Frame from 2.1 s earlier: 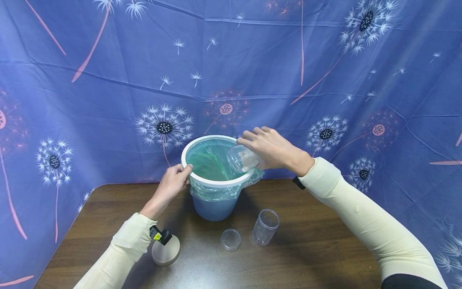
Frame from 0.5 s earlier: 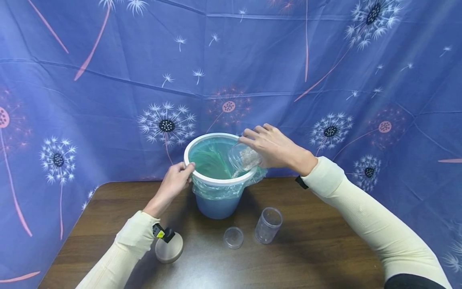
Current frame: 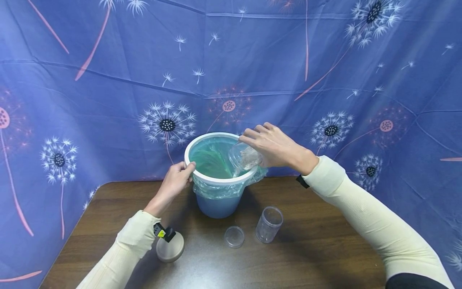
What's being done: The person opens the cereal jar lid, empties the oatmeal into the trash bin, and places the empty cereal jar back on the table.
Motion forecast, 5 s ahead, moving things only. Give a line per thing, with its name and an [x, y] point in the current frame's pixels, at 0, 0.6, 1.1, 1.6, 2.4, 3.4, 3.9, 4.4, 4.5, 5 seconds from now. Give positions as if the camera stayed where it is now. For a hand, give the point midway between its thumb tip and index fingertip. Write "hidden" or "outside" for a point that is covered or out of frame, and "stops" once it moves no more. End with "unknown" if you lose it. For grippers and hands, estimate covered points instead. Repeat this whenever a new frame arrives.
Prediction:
right hand: [253, 152] [253, 153] [252, 151] [252, 152] [252, 152] [250, 151] [248, 147] [246, 144] stops

